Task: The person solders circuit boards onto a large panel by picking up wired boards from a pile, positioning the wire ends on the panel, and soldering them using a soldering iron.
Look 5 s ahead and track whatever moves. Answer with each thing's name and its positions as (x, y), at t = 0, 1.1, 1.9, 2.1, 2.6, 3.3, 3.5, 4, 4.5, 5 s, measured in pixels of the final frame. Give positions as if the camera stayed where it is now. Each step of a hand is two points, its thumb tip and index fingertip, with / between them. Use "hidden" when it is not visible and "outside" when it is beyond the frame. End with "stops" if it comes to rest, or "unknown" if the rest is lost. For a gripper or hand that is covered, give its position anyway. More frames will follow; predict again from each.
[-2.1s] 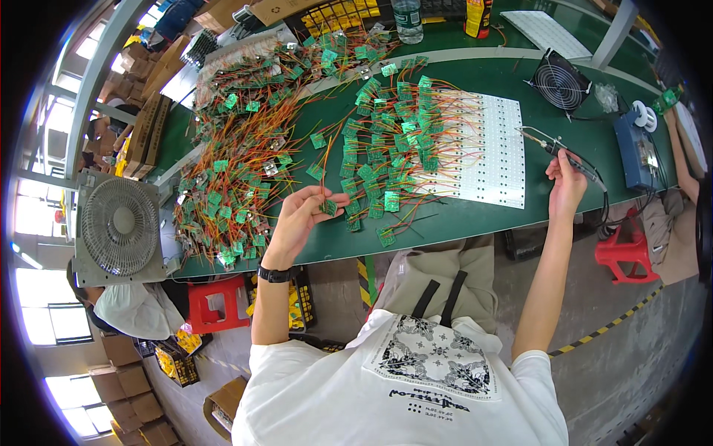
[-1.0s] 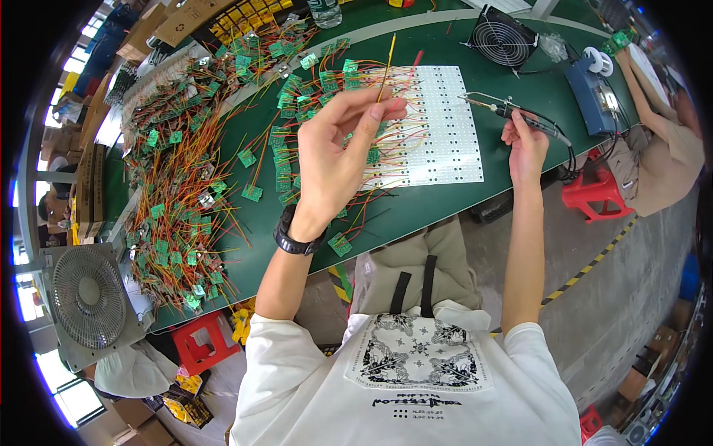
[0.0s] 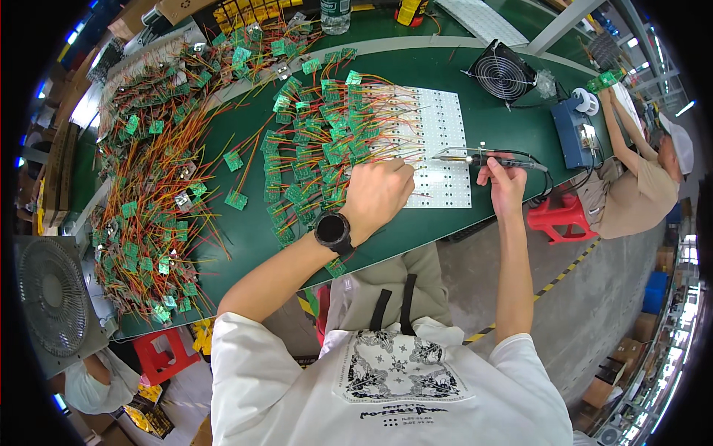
left hand: (408, 178)/(407, 177) (407, 175)/(405, 175) (428, 190)/(417, 190) (429, 191)/(416, 189) (412, 175)/(406, 172) (411, 172)/(405, 169) (411, 172)/(405, 169) (411, 173)/(405, 170) (412, 171)/(413, 153) (232, 190)/(221, 178)

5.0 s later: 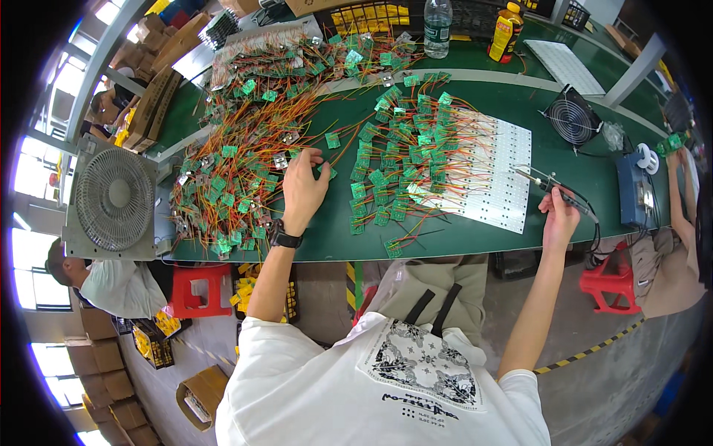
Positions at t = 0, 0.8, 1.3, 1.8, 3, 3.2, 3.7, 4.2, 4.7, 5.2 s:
soldering iron with solder feed tube: (559, 193) (559, 192) (560, 195) (558, 194) (548, 199) (544, 200) (547, 200) (551, 196) (550, 199) (543, 203)
small green wired circuit board: (326, 172) (346, 201) (417, 192) (424, 188) hidden hidden hidden hidden hidden hidden
left hand: (325, 164)/(318, 152) (351, 195)/(350, 194) (426, 177)/(426, 177) (441, 159)/(445, 158) (470, 196)/(469, 195) (472, 196)/(469, 195) (470, 195)/(469, 193) (479, 204)/(476, 199) (476, 201)/(476, 196) (472, 199)/(473, 194)
right hand: (556, 190)/(555, 183) (555, 190)/(553, 185) (555, 191)/(553, 186) (553, 191)/(552, 185) (540, 199)/(540, 193) (538, 199)/(539, 192) (541, 197)/(541, 190) (546, 194)/(545, 189) (544, 199)/(544, 192) (538, 202)/(538, 196)

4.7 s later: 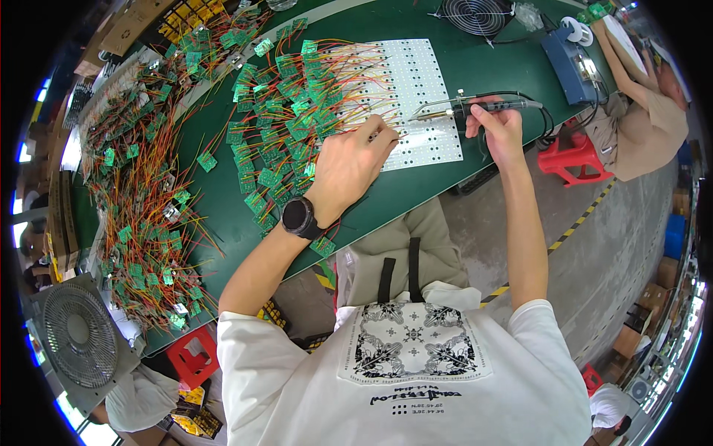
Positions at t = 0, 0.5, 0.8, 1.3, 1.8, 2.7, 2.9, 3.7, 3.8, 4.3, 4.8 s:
soldering iron with solder feed tube: (481, 107) (475, 114) (473, 114) (479, 112) (502, 96) (494, 97) (499, 99) (497, 99) (498, 98) (501, 99) (507, 101)
small green wired circuit board: (207, 162) (207, 162) (207, 162) (207, 162) (207, 162) (194, 170) (249, 217) (312, 201) (315, 210) (397, 181) (395, 157)
left hand: (392, 146)/(391, 140) (387, 145)/(386, 140) (387, 145)/(385, 140) (388, 146)/(386, 140) (371, 152)/(369, 123) (195, 164)/(191, 163) (249, 197)/(256, 197) (308, 185)/(310, 183) (312, 189)/(315, 187) (407, 160)/(407, 164) (418, 145)/(420, 145)
right hand: (474, 109)/(470, 100) (468, 115)/(465, 108) (467, 116)/(464, 109) (473, 113)/(469, 106) (495, 92)/(493, 87) (486, 91)/(484, 87) (490, 93)/(488, 89) (490, 94)/(487, 88) (490, 94)/(486, 89) (491, 94)/(487, 89) (500, 94)/(497, 89)

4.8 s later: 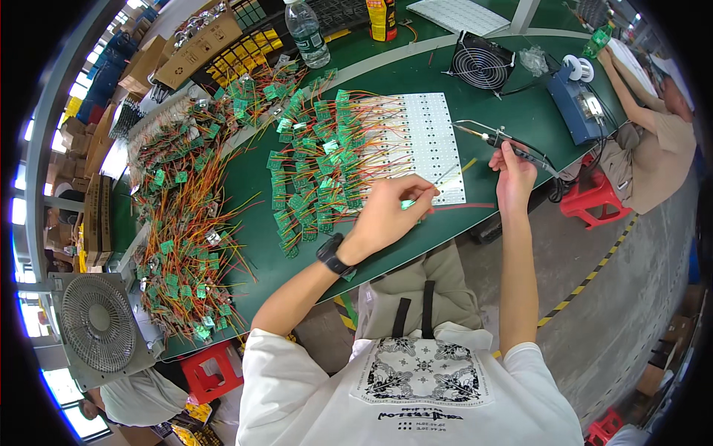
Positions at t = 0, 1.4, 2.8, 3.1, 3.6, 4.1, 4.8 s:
soldering iron with solder feed tube: (513, 149) (489, 165) (493, 163) (490, 164) (485, 166) stops
left hand: (429, 196)/(432, 196) (401, 195)/(402, 190) (406, 192)/(406, 190) (409, 203)/(405, 202) (403, 198)/(401, 193) stops
right hand: (505, 143)/(504, 138) (481, 166)/(479, 158) (483, 165)/(480, 155) (482, 165)/(479, 156) (478, 168)/(477, 159) stops

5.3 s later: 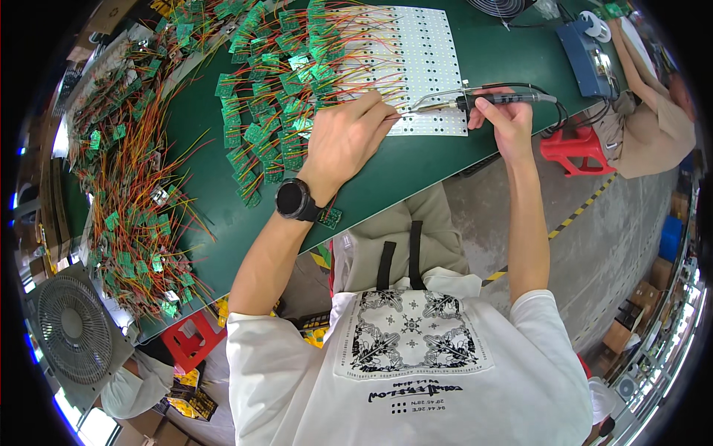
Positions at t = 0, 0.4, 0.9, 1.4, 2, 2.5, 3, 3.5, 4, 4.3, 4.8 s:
soldering iron with solder feed tube: (488, 99) (496, 98) (504, 85) (519, 44) stops
small green wired circuit board: hidden hidden hidden hidden (151, 207) (155, 199) (171, 234) (243, 226) (352, 174) (379, 141) hidden
left hand: (393, 119)/(389, 115) (394, 119)/(389, 115) (453, 186)/(441, 143) (463, 171)/(450, 127) (247, 232)/(241, 225) (160, 188)/(150, 199) (173, 231)/(168, 215) (257, 205)/(256, 201) (340, 143)/(346, 138) (375, 106)/(382, 94) (410, 108)/(411, 107)
right hand: (479, 101)/(476, 91) (489, 97)/(485, 86) (493, 80)/(492, 74) (514, 40)/(510, 39) (513, 39)/(510, 37) (506, 38)/(503, 36) (510, 39)/(505, 38) stops

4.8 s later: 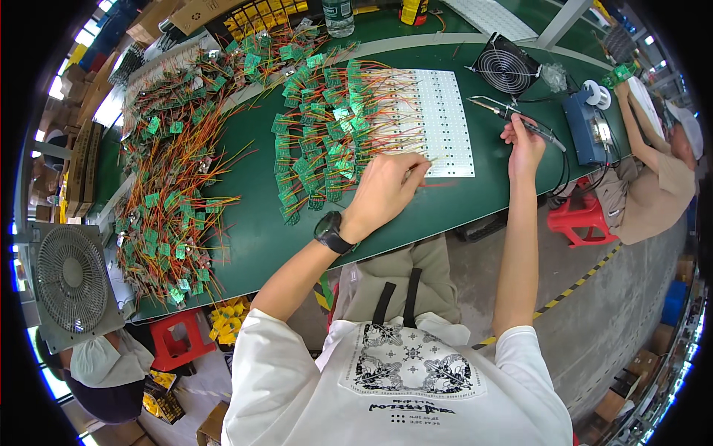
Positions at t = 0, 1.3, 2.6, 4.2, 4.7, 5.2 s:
soldering iron with solder feed tube: (521, 119) (508, 155) (498, 162) (497, 163) (502, 161) (503, 160)
left hand: (422, 169)/(424, 169) (410, 169)/(410, 168) (410, 170)/(409, 171) (416, 172)/(412, 168) (415, 172)/(410, 168) (279, 177)/(274, 170)
right hand: (515, 116)/(514, 115) (498, 153)/(496, 145) (490, 162)/(488, 152) (489, 164)/(487, 155) (494, 161)/(492, 151) (498, 158)/(494, 150)

